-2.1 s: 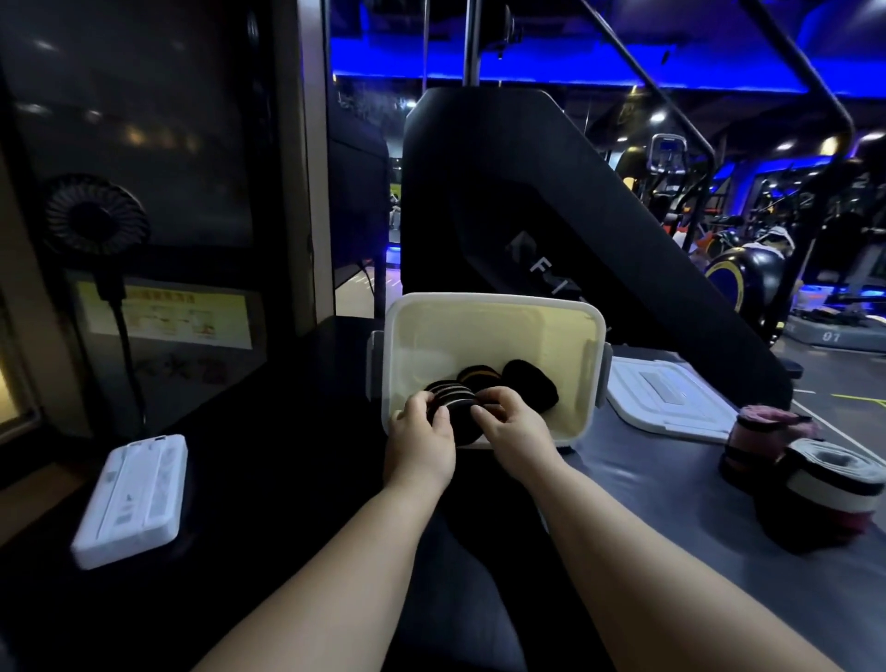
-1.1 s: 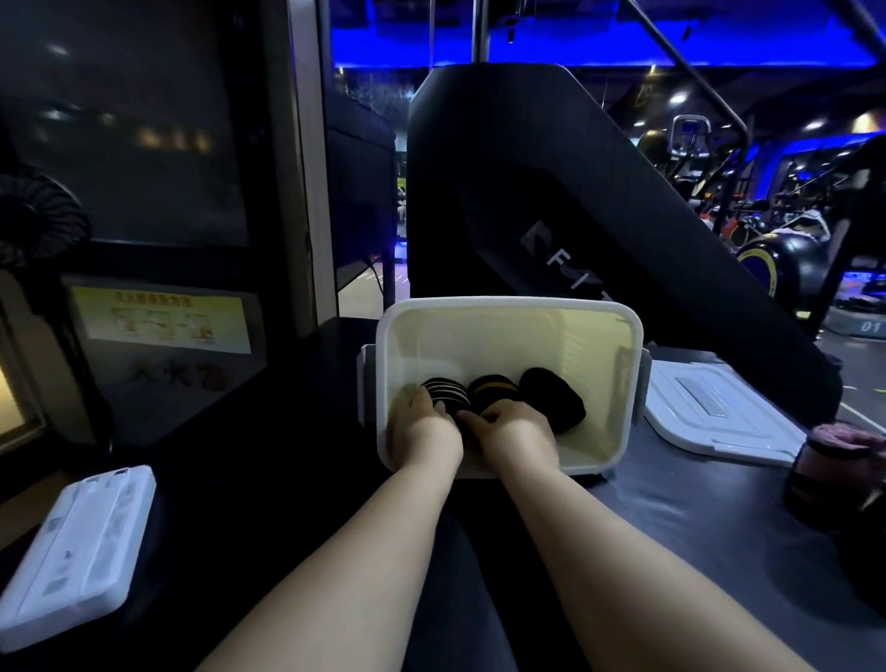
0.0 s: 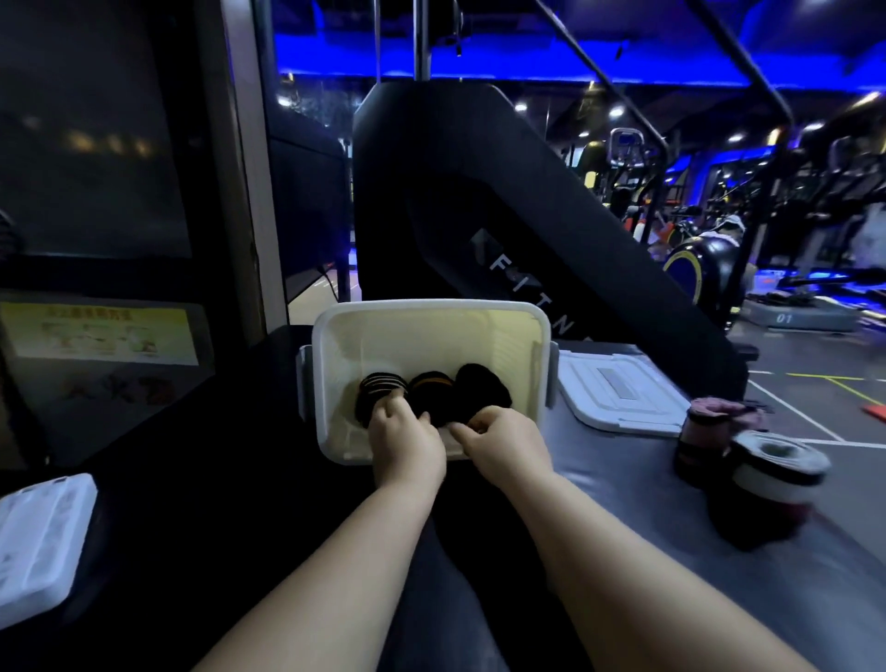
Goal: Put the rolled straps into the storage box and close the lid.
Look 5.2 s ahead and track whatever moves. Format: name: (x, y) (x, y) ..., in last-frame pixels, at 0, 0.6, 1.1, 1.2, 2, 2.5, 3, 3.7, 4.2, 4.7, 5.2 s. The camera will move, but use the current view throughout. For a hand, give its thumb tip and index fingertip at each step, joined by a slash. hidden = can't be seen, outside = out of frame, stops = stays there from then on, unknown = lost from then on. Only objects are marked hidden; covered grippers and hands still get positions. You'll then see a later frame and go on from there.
white, black and red rolled strap: (766, 488) (766, 488) (768, 487) (766, 490) (723, 522) (602, 509) (507, 471) (451, 372) (450, 358) stops
left hand: (420, 413)/(393, 393) (657, 483)/(638, 479) (765, 483)/(719, 461) (780, 477)/(729, 452) (681, 456)/(656, 481) (570, 439)/(570, 483) (467, 422)/(468, 435) (427, 368)/(404, 370) (425, 353)/(420, 371) (432, 359)/(421, 346) (437, 356)/(421, 340)
right hand: (454, 419)/(465, 429) (756, 495)/(774, 518) (800, 482)/(845, 482) (804, 479)/(849, 481) (792, 490)/(774, 525) (631, 471)/(617, 496) (520, 451)/(517, 462) (471, 371)/(477, 354) (468, 352)/(469, 331) (471, 366)/(476, 349) (478, 362)/(482, 344)

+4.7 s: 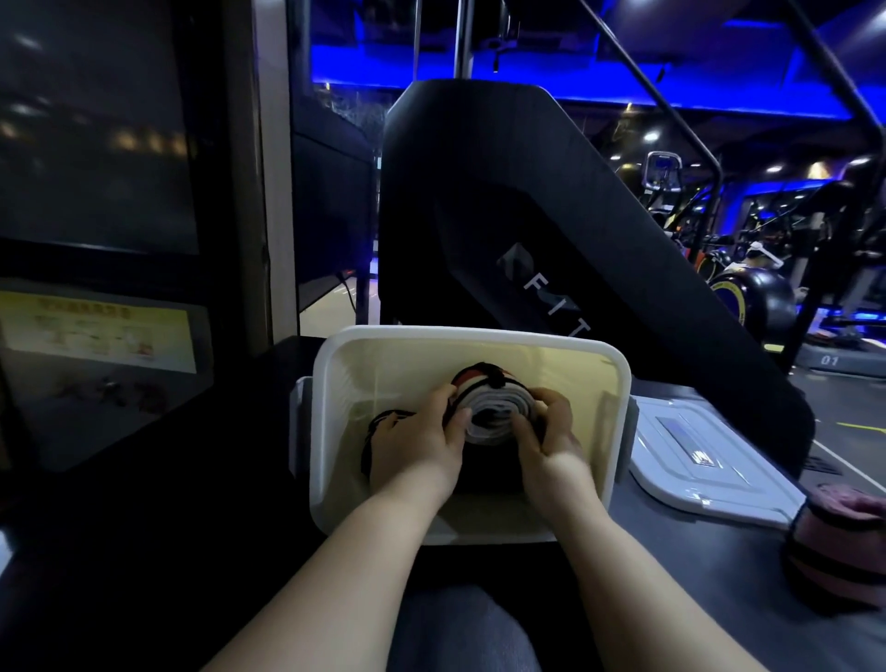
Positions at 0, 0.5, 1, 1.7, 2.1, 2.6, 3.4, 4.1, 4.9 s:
pink rolled strap: (839, 546) (839, 546) (839, 546) (839, 546) (853, 544) (804, 544) (653, 580) (474, 515) (412, 404)
left hand: (465, 401)/(450, 382) (470, 396)/(450, 373) (467, 408)/(444, 380) (673, 529)/(646, 528) (832, 541)/(799, 537) (831, 498)/(809, 507) (616, 525)/(628, 566) (429, 479)/(433, 505) (372, 395)/(369, 383)
right hand: (514, 414)/(522, 393) (522, 409)/(527, 385) (519, 419)/(541, 382) (760, 526)/(762, 504) outside outside/(839, 529) (721, 529)/(709, 572) (504, 512)/(502, 510) (425, 423)/(435, 392)

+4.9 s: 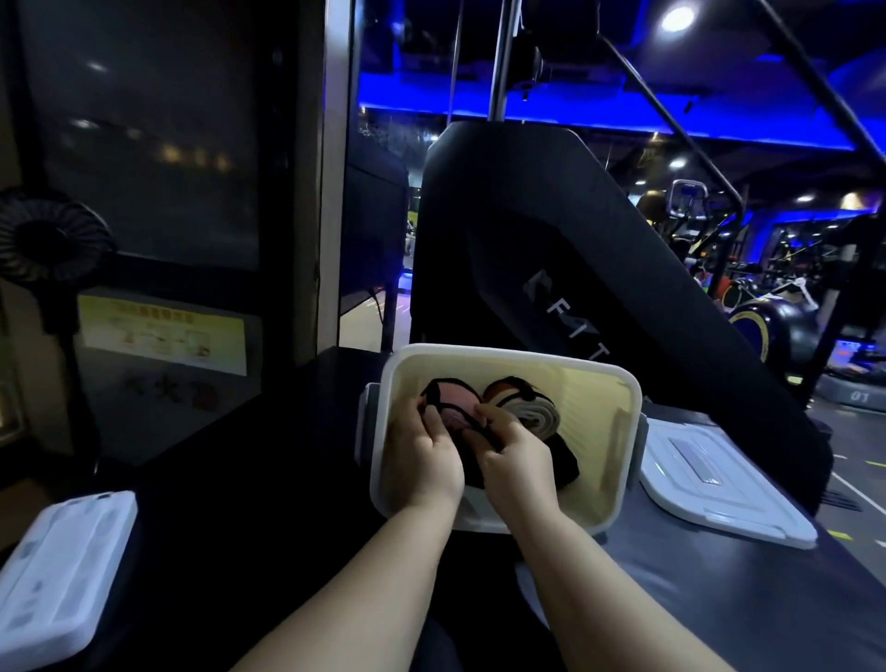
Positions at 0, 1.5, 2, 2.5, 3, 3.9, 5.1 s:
white plastic storage box: (505, 438) (505, 438) (505, 438) (505, 438) (505, 438) (505, 438) (530, 419)
left hand: (423, 402)/(419, 392) (463, 403)/(416, 381) (478, 417)/(417, 385) (474, 412)/(449, 373) (475, 415)/(451, 378) (456, 431)/(424, 417) (410, 392)/(397, 363)
right hand: (466, 428)/(474, 402) (498, 425)/(536, 386) (497, 428)/(546, 389) (511, 428)/(542, 384) (509, 428)/(543, 388) (562, 474)/(585, 438) (643, 446)/(668, 388)

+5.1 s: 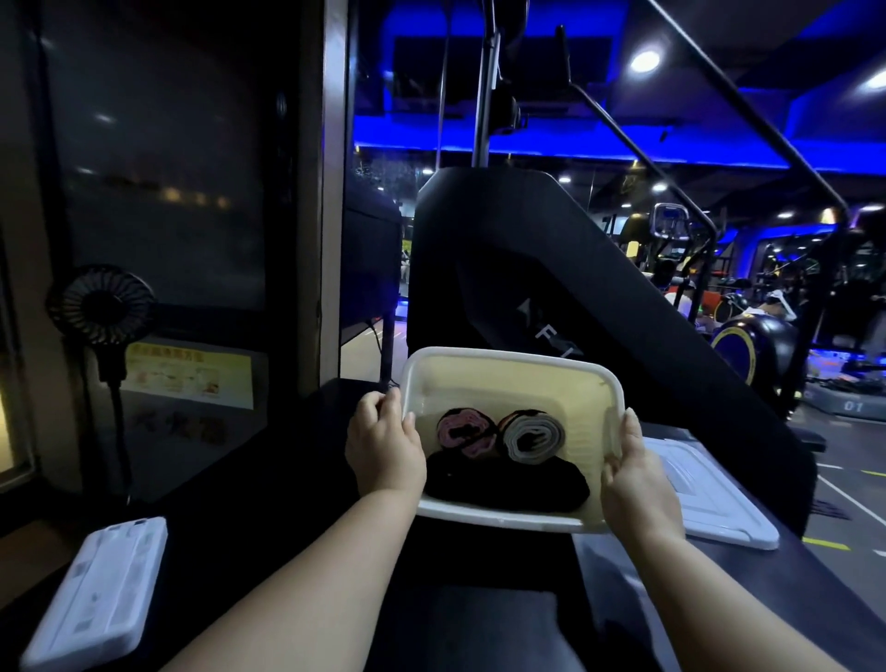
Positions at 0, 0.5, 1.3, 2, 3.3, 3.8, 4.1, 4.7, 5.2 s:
white plastic storage box: (509, 439) (507, 417) (500, 421) (496, 394) (501, 382) stops
white box lid with grey handle: (699, 490) (699, 490) (699, 490) (699, 490) (699, 490) (699, 490) (670, 484) (702, 475) (675, 392)
left hand: (406, 419)/(394, 394) (407, 394)/(398, 367) (446, 384)/(421, 384) (418, 384)/(406, 373) (438, 364)/(423, 362) (657, 409)/(650, 407) (656, 467)/(623, 464) (656, 467)/(663, 474) (650, 392)/(648, 391)
right hand: (610, 459)/(630, 407) (593, 426)/(610, 393) (544, 406)/(558, 405) (570, 400)/(562, 389) (598, 395)/(596, 392) (688, 455)/(696, 457) (725, 497)/(746, 495) (764, 509)/(814, 487) (727, 409)/(763, 425)

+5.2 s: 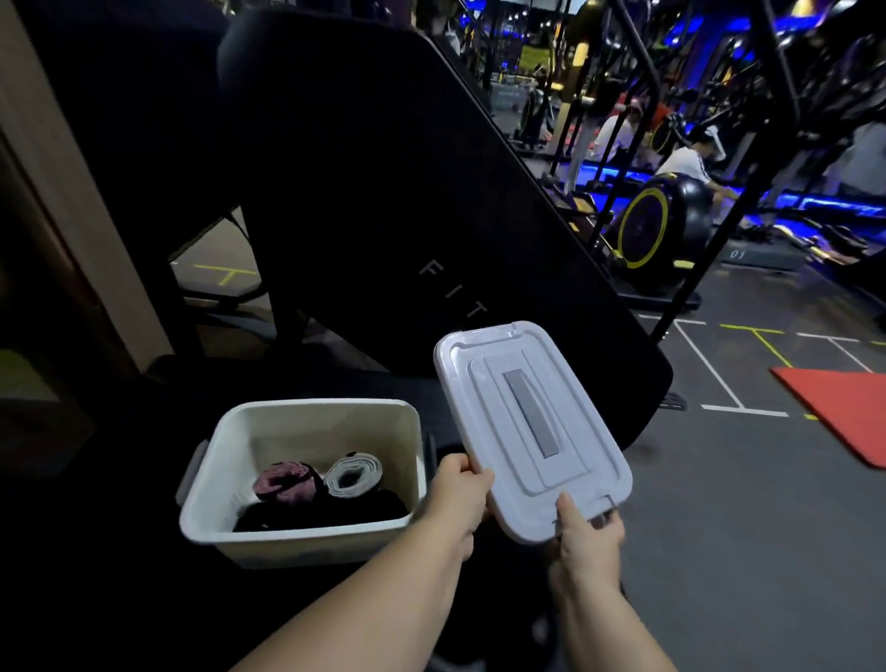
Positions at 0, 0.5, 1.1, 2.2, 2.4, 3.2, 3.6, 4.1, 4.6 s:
white plastic storage box: (310, 479) (310, 479) (310, 479) (310, 479) (310, 479) (302, 505) (300, 506) (307, 506) (351, 462)
white box lid with grey handle: (532, 423) (407, 411) (335, 454) (332, 464) (333, 466) (330, 465) (329, 465) (333, 464) (369, 428)
left hand: (488, 474)/(488, 469) (319, 389)/(291, 392) (207, 449)/(195, 474) (213, 461)/(186, 456) (216, 461)/(182, 462) (229, 464)/(205, 460) (227, 466)/(207, 460) (230, 458)/(213, 442) (279, 416)/(261, 402)
right hand: (563, 496)/(598, 494) (475, 452)/(476, 426) (418, 458)/(414, 451) (408, 453)/(417, 436) (410, 454)/(418, 430) (407, 456)/(418, 455) (409, 455)/(422, 451) (403, 456)/(419, 440) (433, 428)/(433, 421)

